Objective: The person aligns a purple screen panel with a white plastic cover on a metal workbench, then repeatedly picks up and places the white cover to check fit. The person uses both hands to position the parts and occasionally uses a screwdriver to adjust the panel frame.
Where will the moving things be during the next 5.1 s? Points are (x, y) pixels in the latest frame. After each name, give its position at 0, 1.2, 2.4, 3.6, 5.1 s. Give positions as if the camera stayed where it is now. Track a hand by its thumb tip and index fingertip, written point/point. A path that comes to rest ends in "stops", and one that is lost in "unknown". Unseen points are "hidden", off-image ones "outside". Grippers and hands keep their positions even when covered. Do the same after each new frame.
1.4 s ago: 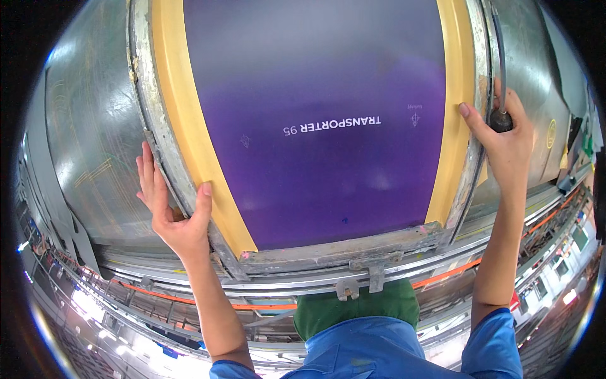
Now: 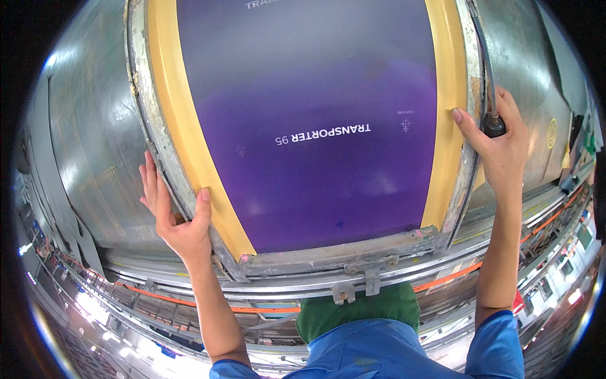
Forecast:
purple printing screen in metal frame: (312, 87) (315, 90) (319, 90) (310, 86) (563, 184)
screwdriver with red and black handle: (492, 112) (493, 115) (497, 114) (495, 111) (578, 247)
left hand: (204, 186)/(160, 157) (370, 205)/(340, 141) unknown
right hand: (458, 114)/(475, 83) (459, 113)/(474, 85) (462, 113)/(475, 94) (459, 104)/(480, 85) (571, 241)/(575, 235)

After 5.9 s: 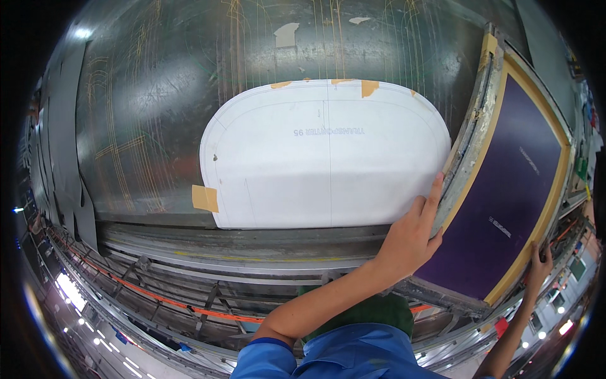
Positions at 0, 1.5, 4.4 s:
purple printing screen in metal frame: (509, 188) (500, 183) (536, 158)
screwdriver with red and black handle: (544, 249) (539, 233) hidden
left hand: (440, 231)/(434, 174) (392, 166)/(364, 109) (307, 189)/(303, 140)
right hand: (536, 243)/(542, 238) (530, 231)/(539, 227) unknown

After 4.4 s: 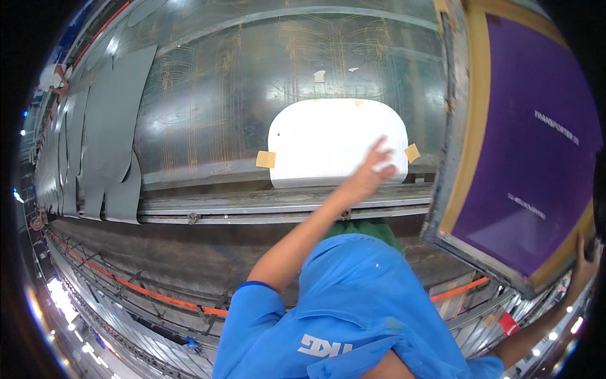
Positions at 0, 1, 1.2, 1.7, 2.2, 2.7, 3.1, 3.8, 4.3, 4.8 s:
purple printing screen in metal frame: (532, 152) (483, 136) (480, 129) (482, 133) (483, 133) (485, 137) (487, 141) (488, 141) (421, 103) (349, 106)
screwdriver with red and black handle: (591, 244) (544, 193) (540, 183) (543, 186) (539, 189) (540, 194) (539, 198) (540, 199) (497, 139) (431, 115)
left hand: (395, 172)/(383, 139) (419, 169)/(403, 129) (417, 164)/(399, 126) (417, 166)/(399, 126) (420, 167)/(402, 128) (422, 167)/(407, 126) (423, 168)/(410, 128) (425, 169)/(412, 127) (353, 143)/(332, 108) (281, 154)/(261, 132)
right hand: (583, 239)/(594, 236) (532, 189)/(543, 186) (527, 178)/(533, 175) (530, 182)/(539, 177) (527, 184)/(535, 179) (527, 190)/(536, 185) (527, 194)/(535, 189) (528, 195)/(536, 189) (482, 138)/(487, 134) (412, 120)/(424, 110)

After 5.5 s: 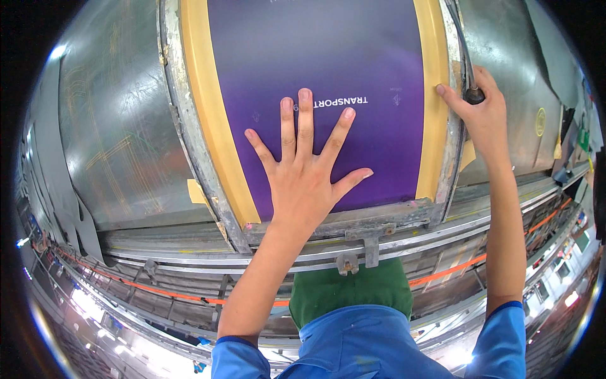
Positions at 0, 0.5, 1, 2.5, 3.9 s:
left hand: (369, 173)/(349, 113) (371, 173)/(353, 114) (369, 174)/(347, 114) (193, 187)/(179, 177) (343, 148)/(316, 105)

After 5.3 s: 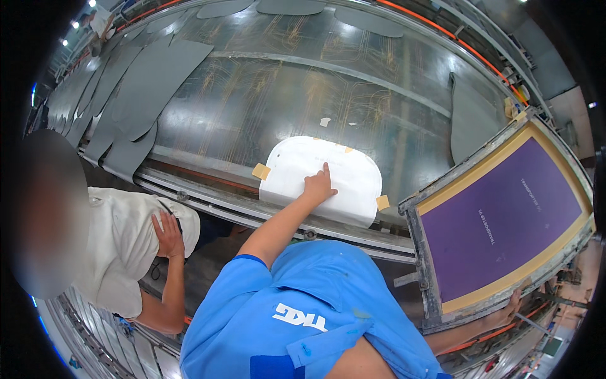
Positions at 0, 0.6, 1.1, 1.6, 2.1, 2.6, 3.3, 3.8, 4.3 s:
purple printing screen in metal frame: (500, 218) (483, 211) (490, 208) (492, 214) (493, 215) (486, 199) (347, 133) (336, 141) (337, 144)
screwdriver with red and black handle: (526, 319) hidden hidden (535, 310) (534, 311) (532, 300) (408, 153) (393, 167) (395, 170)
left hand: (335, 194)/(323, 162) (344, 188)/(329, 174) (355, 232)/(352, 225) (337, 185)/(325, 157) (344, 176)/(329, 150) (362, 186)/(362, 181) (287, 166)/(277, 146) (277, 176)/(267, 156) (276, 178)/(270, 157)
right hand: (516, 295)/(514, 288) (507, 269)/(504, 263) (513, 274)/(511, 268) (520, 290)/(517, 284) (521, 295)/(518, 289) (522, 283)/(517, 275) (393, 160)/(411, 153) (379, 170)/(395, 163) (381, 172)/(396, 165)

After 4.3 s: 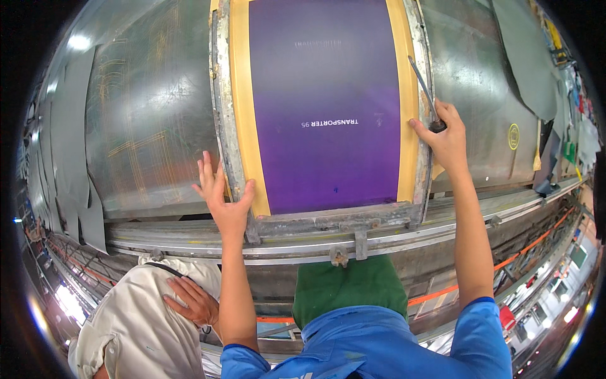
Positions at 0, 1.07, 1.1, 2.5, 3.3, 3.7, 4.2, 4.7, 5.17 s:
purple printing screen in metal frame: (327, 93) (324, 93) (325, 93) (325, 89) (315, 82) (315, 85) (318, 76) (315, 96) (316, 93)
screwdriver with red and black handle: (434, 114) (435, 116) (435, 116) (430, 115) (407, 89) (404, 85) (412, 87) (404, 93) (404, 95)
right hand: (413, 122)/(431, 101) (415, 123)/(429, 103) (415, 123)/(429, 103) (412, 123)/(426, 99) (399, 103)/(416, 85) (395, 100)/(410, 80) (404, 98)/(417, 91) (392, 109)/(408, 87) (392, 109)/(408, 87)

